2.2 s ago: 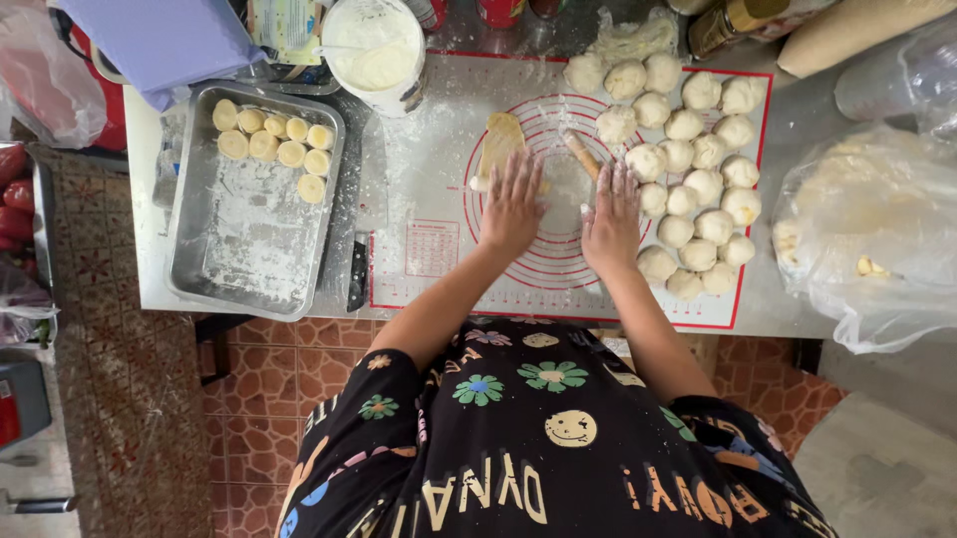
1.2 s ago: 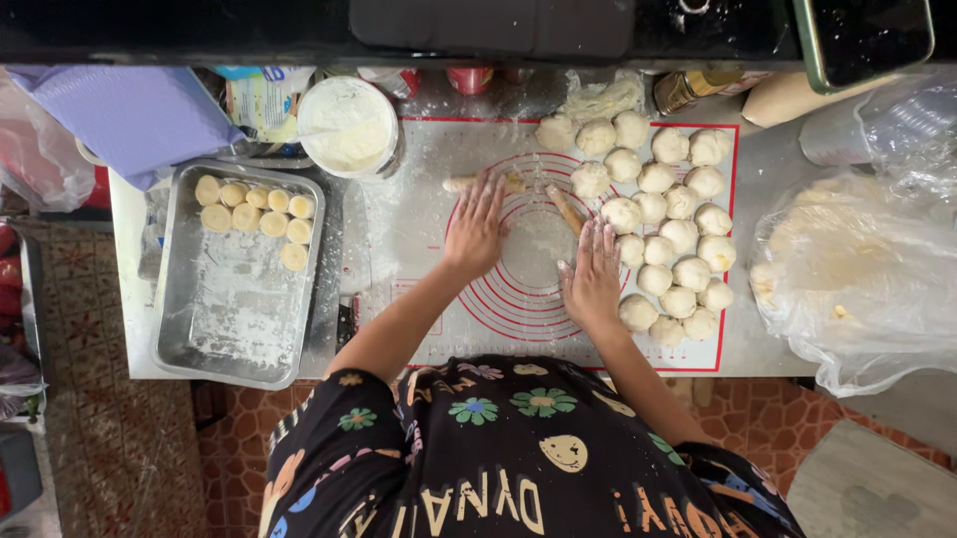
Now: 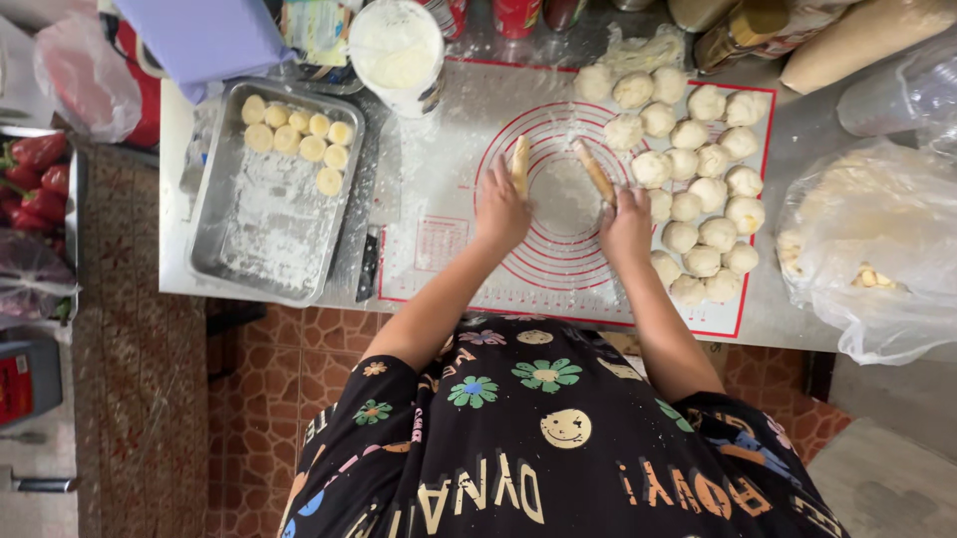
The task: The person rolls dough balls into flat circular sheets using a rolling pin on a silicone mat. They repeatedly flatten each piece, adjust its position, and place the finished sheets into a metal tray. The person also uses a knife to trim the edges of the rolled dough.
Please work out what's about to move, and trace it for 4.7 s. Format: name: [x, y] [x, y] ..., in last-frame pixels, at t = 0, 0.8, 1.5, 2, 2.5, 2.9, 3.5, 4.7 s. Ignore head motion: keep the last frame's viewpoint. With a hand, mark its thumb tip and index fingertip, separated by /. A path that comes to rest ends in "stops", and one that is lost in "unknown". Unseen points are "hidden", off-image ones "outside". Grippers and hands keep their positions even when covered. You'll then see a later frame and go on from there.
pale yellow dough strip: [519, 167] [515, 203] stops
small wooden rolling pin: [595, 173] [523, 205] [523, 219] [525, 198] [529, 191] [528, 188] [527, 175] [517, 196]
left hand: [526, 202]/[498, 154] [486, 254]/[469, 218] [499, 240]/[504, 218] [496, 197]/[503, 187] [492, 191]/[502, 181] [499, 191]/[505, 183] [498, 180]/[506, 171] [494, 204]/[501, 197]
right hand: [609, 208]/[615, 187] [554, 224]/[537, 206] [562, 243]/[538, 219] [552, 208]/[541, 189] [557, 200]/[542, 186] [561, 202]/[547, 180] [557, 188]/[548, 172] [545, 210]/[527, 189]

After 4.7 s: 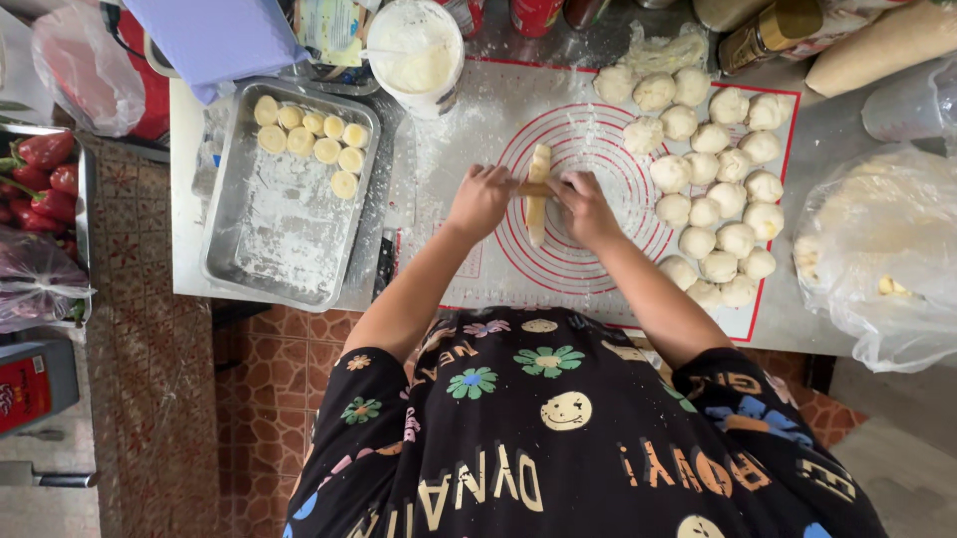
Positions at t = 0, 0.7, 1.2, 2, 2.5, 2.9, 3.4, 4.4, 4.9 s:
pale yellow dough strip: [537, 199] [543, 198] [551, 207] [547, 201] [546, 199] [544, 202] [549, 200] [554, 105] [551, 92]
small wooden rolling pin: [534, 188] [541, 210] [551, 237] [548, 256] [548, 224] [545, 237] [554, 254] [638, 240] [611, 182]
left hand: [512, 196]/[518, 188] [519, 217]/[524, 210] [520, 240]/[533, 229] [515, 256]/[529, 240] [517, 237]/[531, 224] [521, 229]/[526, 221] [536, 203]/[528, 196] [573, 69]/[573, 34] [560, 133]/[587, 132]
right hand: [563, 202]/[546, 180] [570, 227]/[554, 206] [576, 247]/[566, 228] [572, 272]/[559, 248] [577, 241]/[568, 227] [572, 244]/[560, 224] [584, 266]/[571, 246] [658, 269]/[664, 248] [618, 212]/[620, 197]

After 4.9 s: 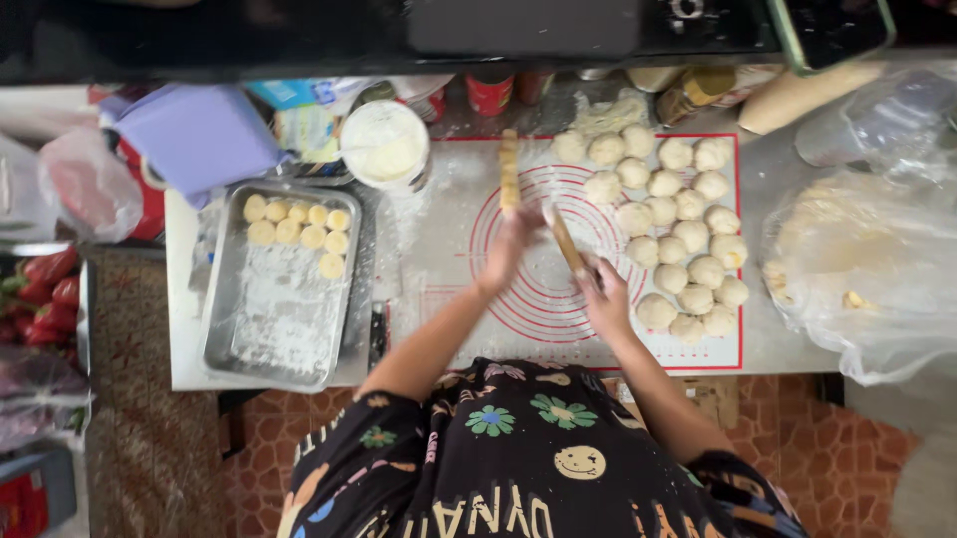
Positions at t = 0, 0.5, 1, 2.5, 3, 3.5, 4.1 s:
pale yellow dough strip: [508, 173] [508, 173] [508, 173] [508, 173] [503, 174] [500, 182] [496, 198]
small wooden rolling pin: [568, 248] [396, 265] [398, 282] [514, 235] [508, 187] [503, 208] [503, 237]
left hand: [514, 212]/[539, 207] [384, 270]/[418, 271] [404, 297]/[403, 273] [487, 245]/[505, 228] [485, 167]/[484, 148] [493, 192]/[468, 155] [491, 255]/[482, 216]
right hand: [578, 274]/[579, 260] [425, 230]/[412, 215] [386, 167]/[394, 169] [541, 242]/[532, 228] [530, 163]/[524, 152] [513, 188]/[525, 157] [515, 264]/[526, 220]

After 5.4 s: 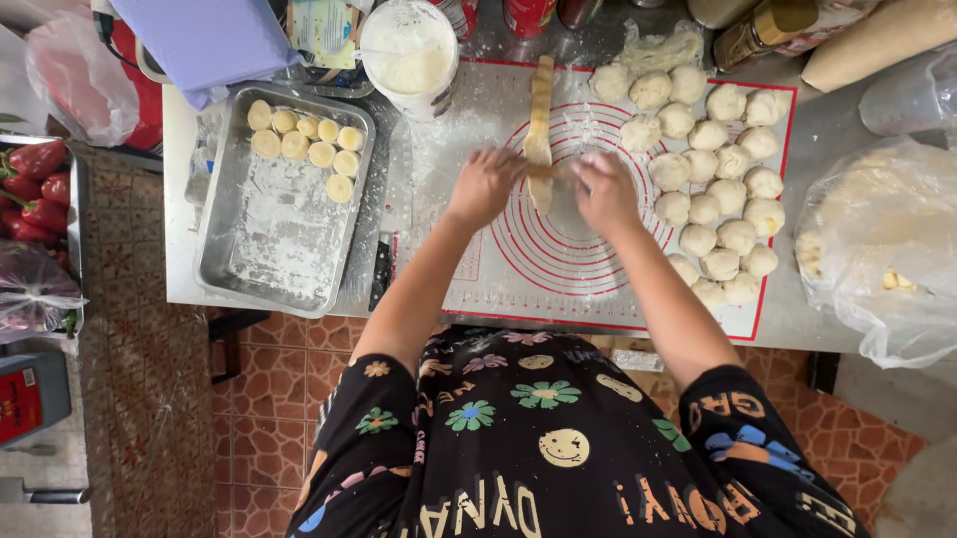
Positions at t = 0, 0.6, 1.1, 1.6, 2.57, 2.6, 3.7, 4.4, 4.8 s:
pale yellow dough strip: [538, 136] [541, 135] [541, 148] [537, 155] [533, 148] [534, 150] [536, 170] stops
small wooden rolling pin: [541, 172] [541, 174] [544, 212] [544, 240] [540, 196] [541, 199] [546, 269] [544, 176] [542, 197]
left hand: [518, 174]/[524, 162] [523, 153]/[510, 102] [525, 234]/[522, 191] [500, 263]/[519, 228] [521, 181]/[509, 135] [522, 185]/[510, 139] [524, 284]/[530, 250] [514, 162]/[518, 148] [528, 201]/[520, 153]
right hand: [571, 184]/[570, 167] [558, 144]/[580, 101] [558, 233]/[575, 186] [570, 264]/[565, 240] [558, 176]/[570, 133] [558, 182]/[571, 139] [565, 280]/[562, 262] [571, 157]/[570, 150] [563, 195]/[576, 152]

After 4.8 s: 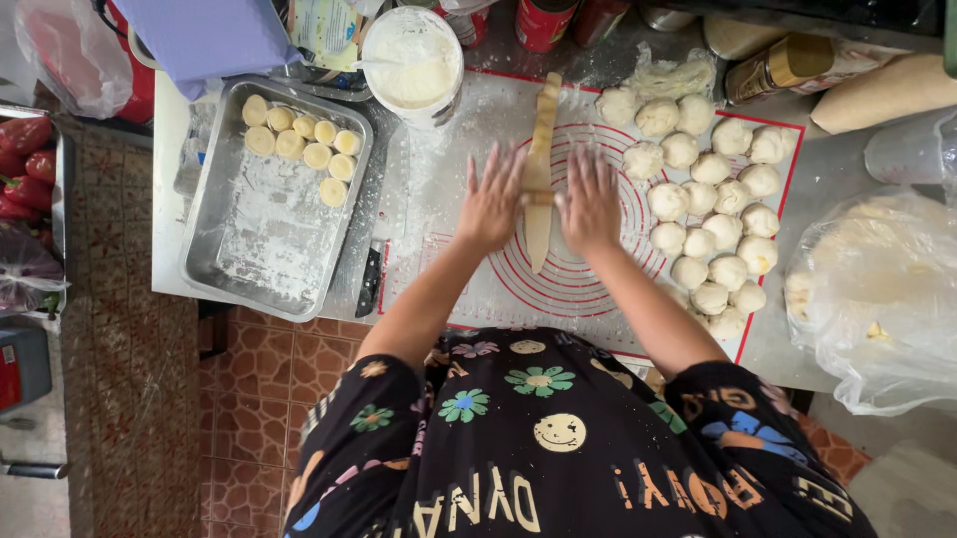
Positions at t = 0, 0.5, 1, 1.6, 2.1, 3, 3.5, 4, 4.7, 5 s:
small wooden rolling pin: [540, 197] [541, 242] [534, 243] [531, 202] [532, 231] [539, 267] [537, 202] [529, 236] [540, 296] [585, 238]
left hand: [525, 201]/[520, 153] [503, 278]/[521, 245] [498, 251]/[520, 230] [524, 167]/[509, 119] [524, 239]/[518, 196] [504, 276]/[520, 253] [513, 183]/[515, 174] [518, 247]/[513, 204] [501, 320]/[523, 309] [506, 320]/[536, 307]
right hand: [559, 196]/[574, 155] [575, 276]/[566, 258] [563, 249]/[548, 241] [549, 158]/[563, 122] [540, 239]/[564, 197] [568, 277]/[564, 261] [566, 175]/[565, 168] [547, 237]/[556, 193] [567, 306]/[561, 293] [602, 256]/[601, 242]

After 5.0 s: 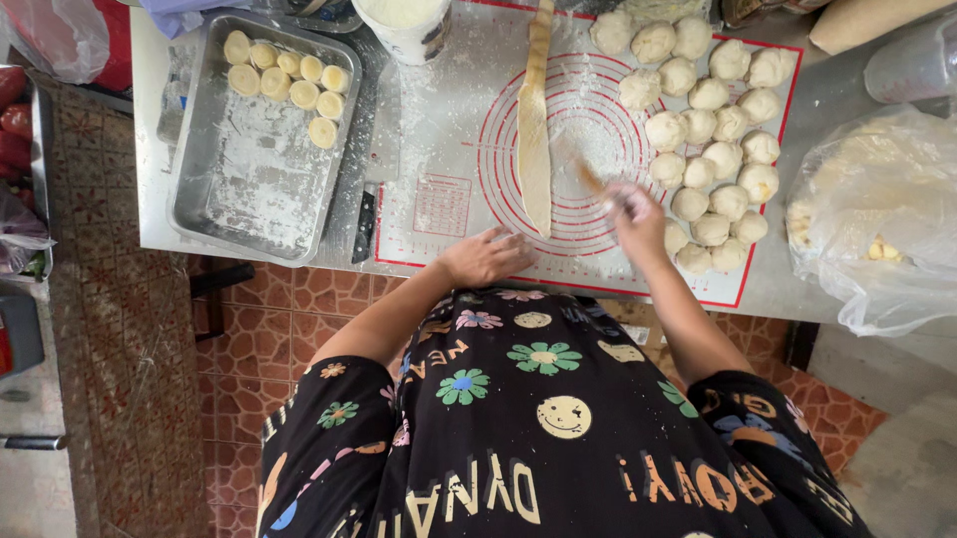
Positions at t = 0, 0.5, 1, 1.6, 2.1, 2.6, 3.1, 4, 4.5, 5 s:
pale yellow dough strip: [532, 117] [529, 114] [528, 111] [530, 108] [530, 107] [533, 99] [537, 96] [545, 64] [545, 55] [548, 44]
small wooden rolling pin: [589, 176] [604, 151] [604, 151] [604, 151] [604, 151] [604, 151] [604, 151] hidden hidden [617, 141]
left hand: [506, 269]/[538, 254] [540, 222]/[536, 215] [532, 222]/[535, 213] [530, 212]/[527, 206] [529, 206]/[533, 198] [530, 195]/[531, 185] [528, 175]/[531, 163] [530, 129]/[534, 113] [525, 115]/[532, 89] [557, 95]/[551, 89]
right hand: [605, 200]/[605, 185] [562, 228]/[563, 215] [545, 209]/[545, 204] [545, 212]/[547, 200] [549, 198]/[550, 189] [544, 190]/[548, 180] [546, 183]/[548, 169] [548, 135]/[552, 124] [556, 90]/[566, 83] [636, 153]/[640, 146]

